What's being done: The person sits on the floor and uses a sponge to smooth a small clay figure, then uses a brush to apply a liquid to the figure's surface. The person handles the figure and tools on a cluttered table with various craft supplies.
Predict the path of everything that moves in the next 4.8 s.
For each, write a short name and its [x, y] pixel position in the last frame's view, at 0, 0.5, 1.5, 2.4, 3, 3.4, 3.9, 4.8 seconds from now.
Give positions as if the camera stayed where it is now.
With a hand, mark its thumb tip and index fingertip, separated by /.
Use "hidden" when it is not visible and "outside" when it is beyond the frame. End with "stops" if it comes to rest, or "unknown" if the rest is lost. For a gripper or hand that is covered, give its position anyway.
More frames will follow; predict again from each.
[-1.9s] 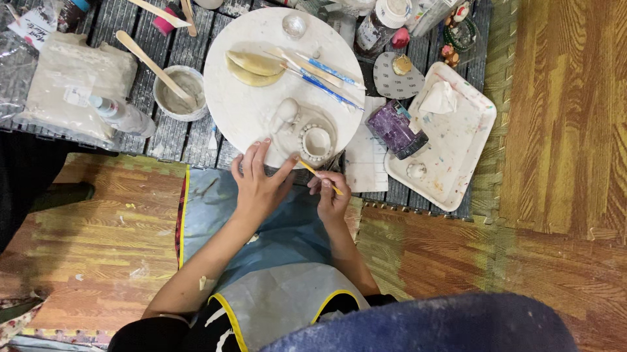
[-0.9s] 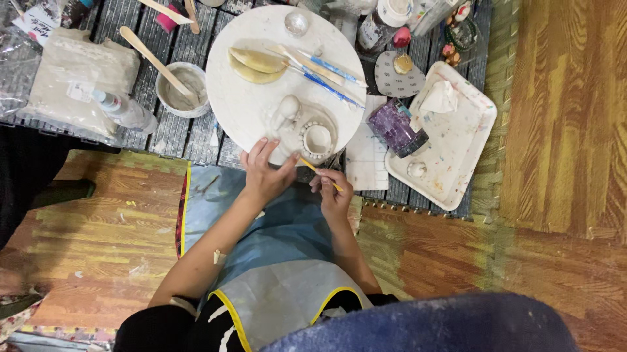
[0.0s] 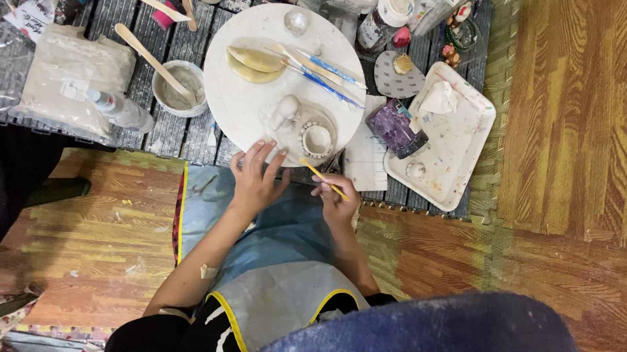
yellow paintbrush: [325, 180] [319, 174] [317, 174] [316, 173] [316, 172] [318, 171] [354, 161] [334, 146]
left hand: [285, 171]/[283, 152] [283, 170]/[284, 152] [289, 177]/[292, 159] [287, 164]/[293, 157] [288, 163]/[292, 157] [287, 163]/[289, 155] [282, 170]/[273, 151] [277, 187]/[271, 163]
right hand: [325, 181]/[327, 177] [319, 176]/[319, 172] [318, 176]/[316, 173] [317, 175]/[314, 171] [317, 176]/[315, 172] [319, 175]/[318, 171] [357, 169]/[357, 162] [339, 152]/[336, 146]

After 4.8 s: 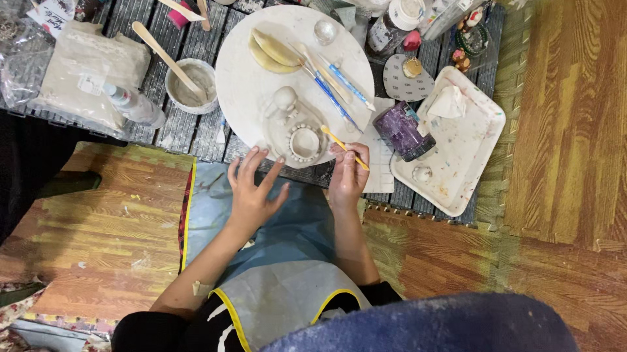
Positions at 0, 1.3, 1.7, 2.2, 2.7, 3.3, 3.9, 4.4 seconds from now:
yellow paintbrush: [345, 148] [340, 150] [345, 149] [340, 150] [339, 150] [323, 169] [330, 173] [334, 196]
round white turntable: [295, 86] [295, 86] [296, 86] [297, 88] [296, 90] [286, 91] [278, 86] [353, 97]
left hand: [286, 185]/[282, 161] [294, 187]/[287, 160] [290, 189]/[279, 161] [298, 196]/[291, 166] [277, 170]/[265, 141] [264, 166]/[245, 135] [287, 185]/[290, 168] [308, 198]/[309, 183]
right hand: [350, 154]/[347, 148] [345, 154]/[341, 149] [349, 154]/[346, 147] [345, 154]/[341, 149] [343, 154]/[339, 150] [318, 167]/[324, 165] [325, 172]/[330, 169] [332, 198]/[336, 196]

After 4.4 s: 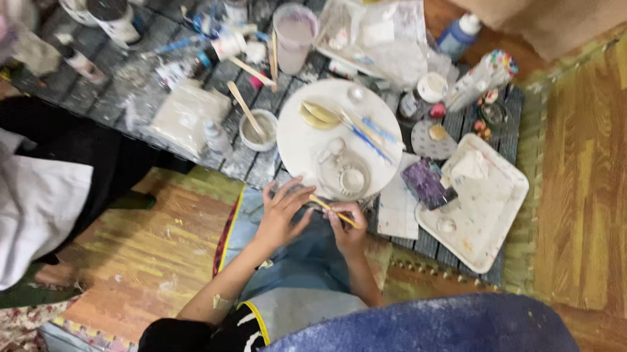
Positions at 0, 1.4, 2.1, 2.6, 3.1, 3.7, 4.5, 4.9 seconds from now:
yellow paintbrush: [334, 211] [352, 201] [347, 187] stops
left hand: [309, 212]/[310, 198] [308, 205]/[309, 188] [293, 188]/[298, 169] [292, 186]/[299, 169] stops
right hand: [332, 213]/[336, 210] [354, 203]/[350, 201] [341, 186]/[344, 184] [342, 183]/[346, 181] stops

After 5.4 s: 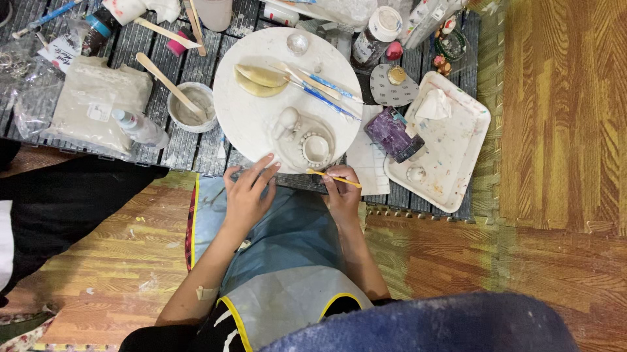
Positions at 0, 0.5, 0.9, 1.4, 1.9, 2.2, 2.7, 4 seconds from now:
yellow paintbrush: [334, 178] [335, 179] [349, 181] [338, 184] [335, 182] stops
left hand: [272, 182]/[277, 166] [271, 182]/[277, 166] [270, 182]/[276, 167] [271, 182]/[276, 167] [271, 182]/[277, 167] [272, 182]/[276, 167] [272, 183]/[276, 167] [300, 187]/[306, 176]
right hand: [325, 176]/[330, 174] [326, 177]/[330, 175] [343, 180]/[346, 179] [330, 182]/[335, 179] [327, 179]/[332, 177] stops

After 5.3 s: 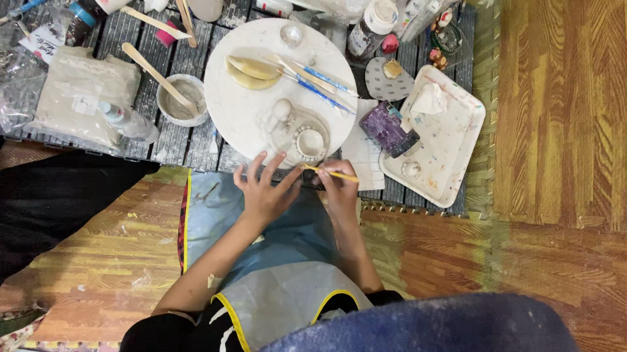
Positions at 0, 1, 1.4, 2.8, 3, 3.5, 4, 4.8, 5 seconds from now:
yellow paintbrush: [331, 173] [327, 162] [324, 161] [337, 152] [337, 152] [337, 151] [337, 151] [354, 173] [335, 164]
left hand: [296, 181]/[298, 168] [270, 169]/[222, 133] [267, 169]/[226, 130] [283, 199]/[270, 168] [282, 200]/[271, 170] [247, 182]/[243, 172] [266, 171]/[260, 152] [275, 184]/[277, 163] [281, 188]/[281, 162]
right hand: [321, 172]/[328, 171] [322, 156]/[316, 149] [319, 157]/[313, 150] [334, 148]/[329, 142] [334, 147]/[329, 141] [334, 148]/[329, 142] [334, 147]/[328, 142] [347, 165]/[344, 158] [330, 162]/[333, 160]

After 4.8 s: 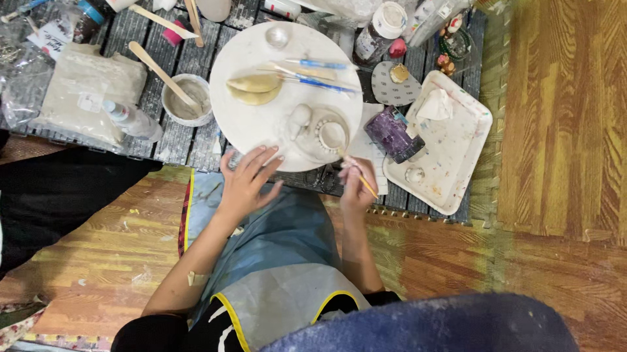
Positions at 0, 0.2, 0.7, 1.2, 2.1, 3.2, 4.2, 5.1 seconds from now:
yellow paintbrush: [359, 175] [340, 165] [335, 163] [337, 164] [341, 161] [352, 163] [340, 149] [334, 148]
left hand: [280, 184]/[283, 162] [286, 188]/[287, 162] [289, 190]/[289, 164] [315, 182]/[310, 164] [307, 166]/[305, 169] [311, 176]/[302, 169] [290, 177]/[290, 160] [294, 199]/[293, 177]
right hand: [352, 166]/[350, 160] [335, 164]/[338, 162] [328, 162]/[335, 160] [330, 161]/[334, 162] [333, 158]/[336, 159] [354, 164]/[359, 169] [344, 157]/[347, 156] [342, 157]/[344, 157]

